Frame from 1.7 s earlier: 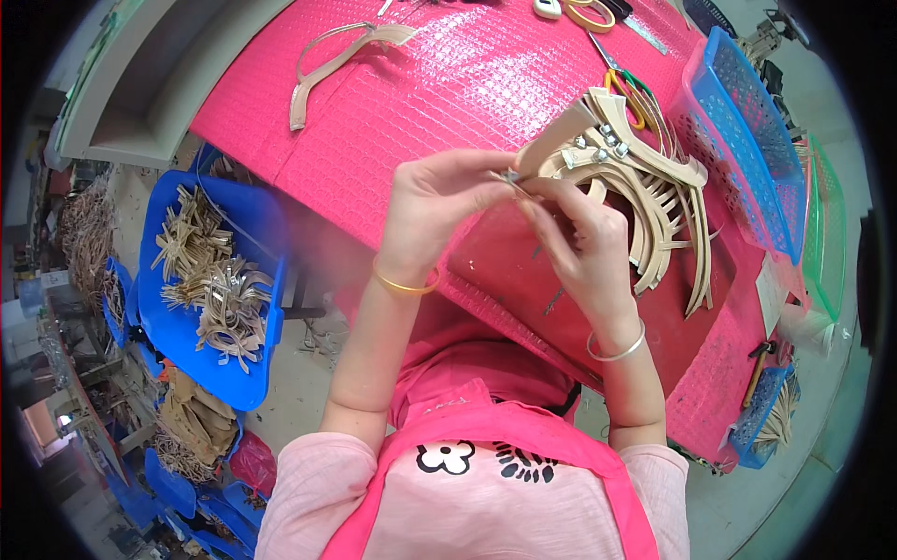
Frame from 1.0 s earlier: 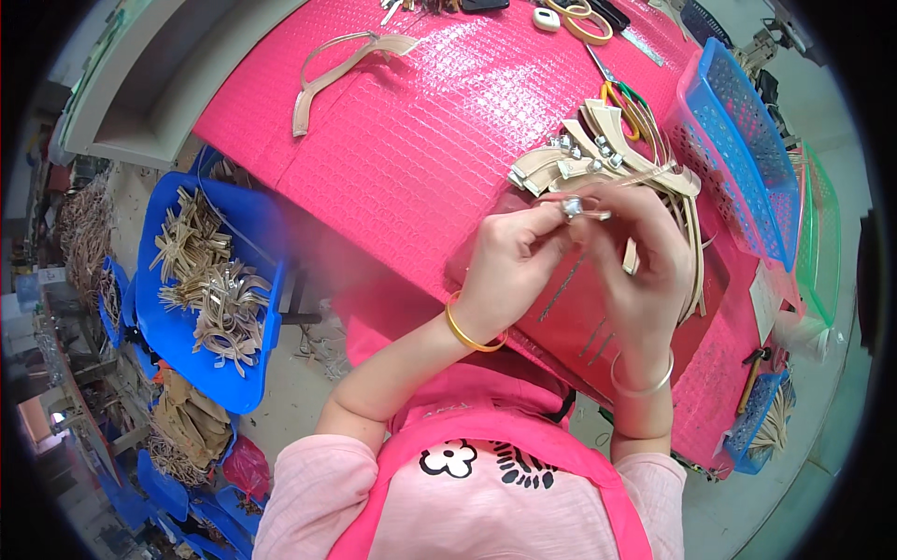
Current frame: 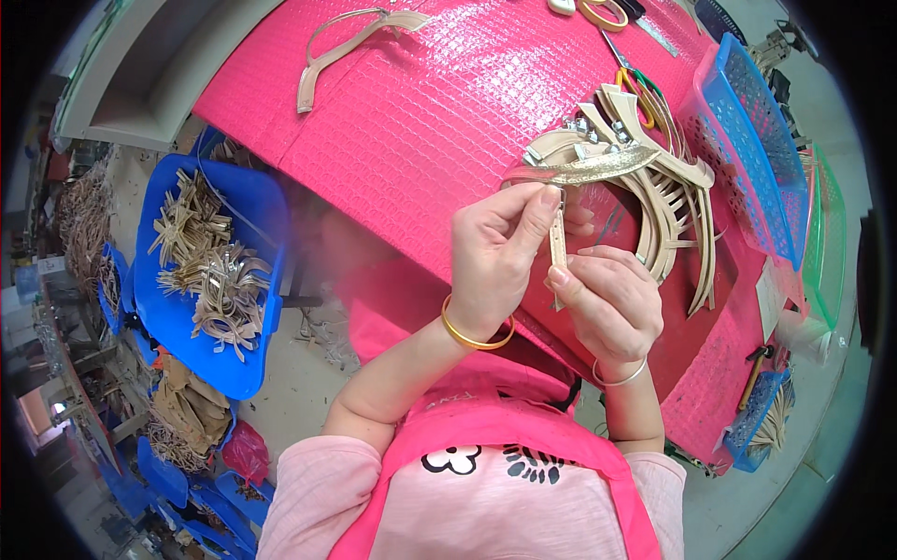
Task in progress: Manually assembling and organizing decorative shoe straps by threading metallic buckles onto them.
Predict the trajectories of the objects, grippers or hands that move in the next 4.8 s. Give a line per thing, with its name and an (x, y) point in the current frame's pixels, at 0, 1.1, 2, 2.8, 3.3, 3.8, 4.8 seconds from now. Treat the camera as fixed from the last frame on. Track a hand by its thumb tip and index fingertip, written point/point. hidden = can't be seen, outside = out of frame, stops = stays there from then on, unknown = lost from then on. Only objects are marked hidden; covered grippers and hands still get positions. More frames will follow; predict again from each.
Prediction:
beige and gold buckled shoe strap: (586, 169) (552, 179) (471, 93) (375, 70) stops
beige and gold buckled shoe strap: (656, 150) (656, 150) (656, 150) (679, 175) (557, 169) (546, 157) (563, 173)
left hand: (545, 188)/(572, 191) (514, 203)/(513, 177) (430, 96)/(427, 77) (634, 131)/(637, 128) (523, 164)/(517, 135) (509, 171)/(520, 148) (514, 205)/(523, 184)
right hand: (550, 286)/(558, 270) (565, 184)/(553, 198) (486, 85)/(486, 97) (703, 294)/(707, 270) (585, 245)/(576, 237) (569, 201)/(570, 200) (532, 227)/(528, 219)

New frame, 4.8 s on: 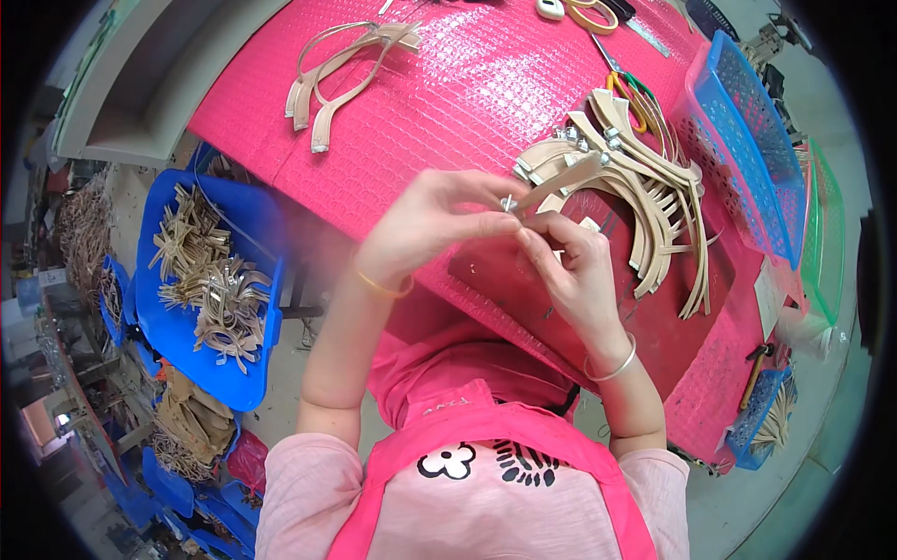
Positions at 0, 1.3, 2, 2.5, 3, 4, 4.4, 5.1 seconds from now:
beige and gold buckled shoe strap: (552, 186) (585, 203) (535, 209) (544, 195) (533, 192) (526, 215) (498, 207) (369, 47)
left hand: (505, 218)/(514, 197) (551, 221)/(569, 217) (536, 239)/(552, 228) (538, 226)/(551, 209) (535, 225)/(546, 207) (521, 231)/(525, 204) (521, 230)/(523, 212) (394, 58)/(399, 35)
right hand: (524, 239)/(519, 231) (554, 291)/(559, 280) (570, 218)/(580, 217) (574, 231)/(578, 221) (575, 194)/(573, 194) (558, 213)/(566, 234) (537, 202)/(543, 192) (637, 186)/(643, 173)

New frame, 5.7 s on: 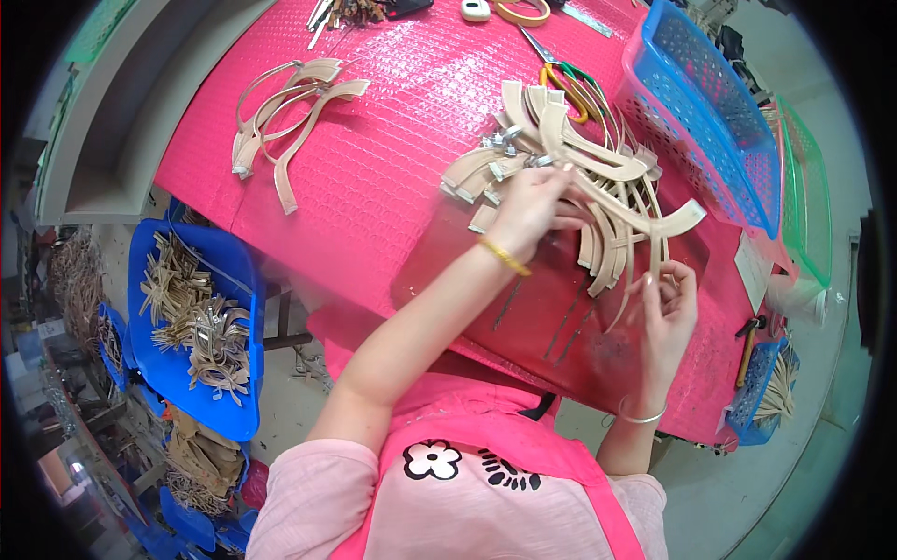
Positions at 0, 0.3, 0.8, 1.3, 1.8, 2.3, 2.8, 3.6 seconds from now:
beige and gold buckled shoe strap: (605, 199) (510, 230) (439, 230) (439, 184) (449, 191) (480, 200) (477, 202) (424, 232)
left hand: (563, 163)/(577, 175) (478, 167)/(466, 147) (407, 179)/(415, 157) (411, 210)/(413, 172) (415, 223)/(421, 196) (459, 235)/(484, 218) (434, 232)/(472, 220) (443, 261)/(455, 246)
right hand: (647, 276)/(655, 257) (597, 398)/(583, 386) (497, 320)/(482, 310) (453, 236)/(456, 230) (440, 239)/(439, 232) (486, 245)/(478, 200) (466, 314)/(451, 300) (466, 220)/(469, 223)

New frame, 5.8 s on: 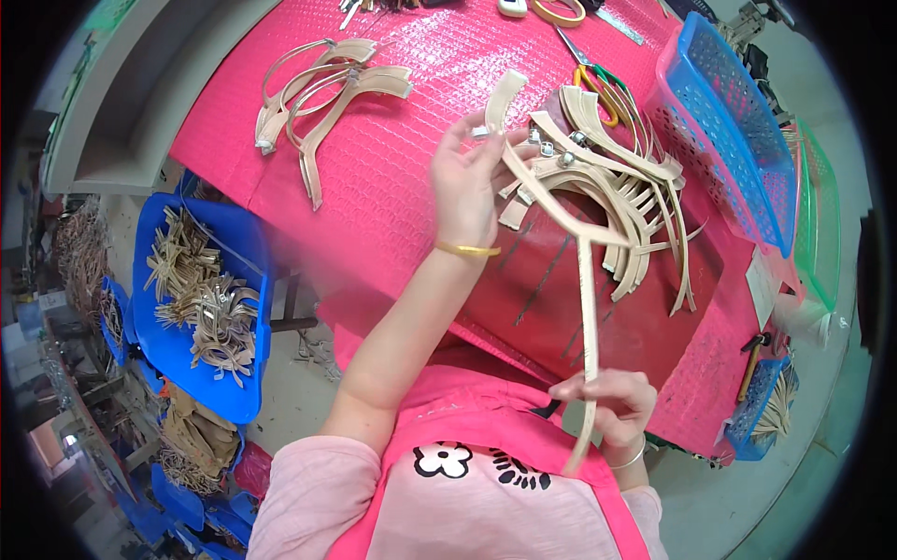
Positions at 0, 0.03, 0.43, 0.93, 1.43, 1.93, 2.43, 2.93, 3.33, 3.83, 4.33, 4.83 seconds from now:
beige and gold buckled shoe strap: (540, 193) (530, 197) (505, 175) (507, 173) (491, 176) (511, 203) (517, 199) (470, 229) (459, 225) (465, 220) (441, 226) (330, 67)
left hand: (491, 126)/(498, 120) (487, 133)/(492, 125) (463, 190)/(488, 170) (486, 210)/(479, 168) (472, 212)/(446, 118) (513, 223)/(534, 228) (489, 223)/(521, 211) (479, 256)/(507, 245) (463, 252)/(474, 237) (447, 239)/(445, 218) (462, 247)/(460, 227) (359, 72)/(347, 57)
right hand: (596, 391)/(588, 375) (590, 392)/(583, 376) (521, 218)/(521, 212) (526, 226)/(526, 221) (503, 242)/(502, 230) (567, 238)/(572, 205) (521, 291)/(511, 274) (511, 223)/(520, 221) (507, 230)/(490, 226) (483, 237)/(494, 254) (472, 214)/(476, 212) (581, 152)/(590, 133)

